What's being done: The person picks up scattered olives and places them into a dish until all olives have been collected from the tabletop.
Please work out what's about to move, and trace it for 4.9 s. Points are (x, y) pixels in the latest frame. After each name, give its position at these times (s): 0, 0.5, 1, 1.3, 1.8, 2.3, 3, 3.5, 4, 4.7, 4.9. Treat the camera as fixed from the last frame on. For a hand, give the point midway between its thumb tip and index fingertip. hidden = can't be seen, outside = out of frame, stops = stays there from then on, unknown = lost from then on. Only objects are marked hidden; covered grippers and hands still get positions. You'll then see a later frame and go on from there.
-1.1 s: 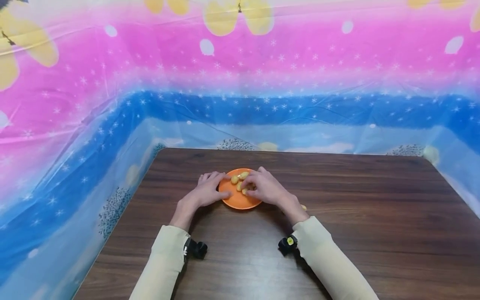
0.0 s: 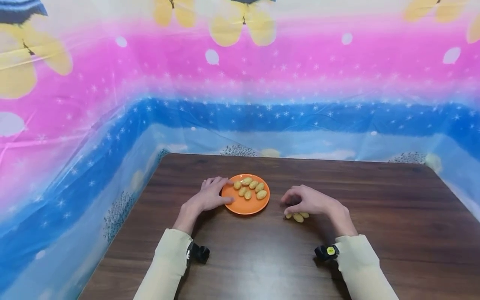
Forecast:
yellow-green olive: (289, 215) (288, 214) (287, 212) (282, 204) (268, 198) (255, 197) stops
right hand: (276, 205) (280, 210) (279, 208) (273, 201) (261, 195) (249, 195) (257, 194) (275, 194) (286, 200) (293, 212) (292, 209)

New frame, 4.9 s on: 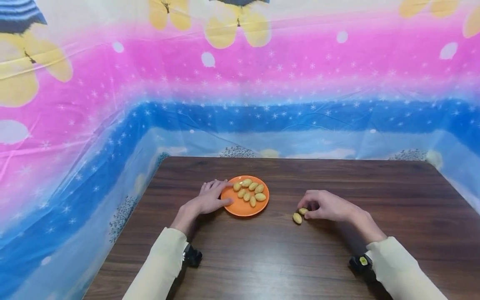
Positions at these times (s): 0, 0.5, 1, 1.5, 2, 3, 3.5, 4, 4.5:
yellow-green olive: (303, 211) (283, 199) (260, 197) (249, 201) stops
yellow-green olive: (297, 218) (297, 218) (297, 218) (297, 218) (297, 218) (297, 218) (295, 215) (278, 208) (254, 197)
right hand: (292, 209) (274, 199) (252, 197) (243, 200) (243, 200) (276, 207) (281, 215) (267, 207) (246, 198)

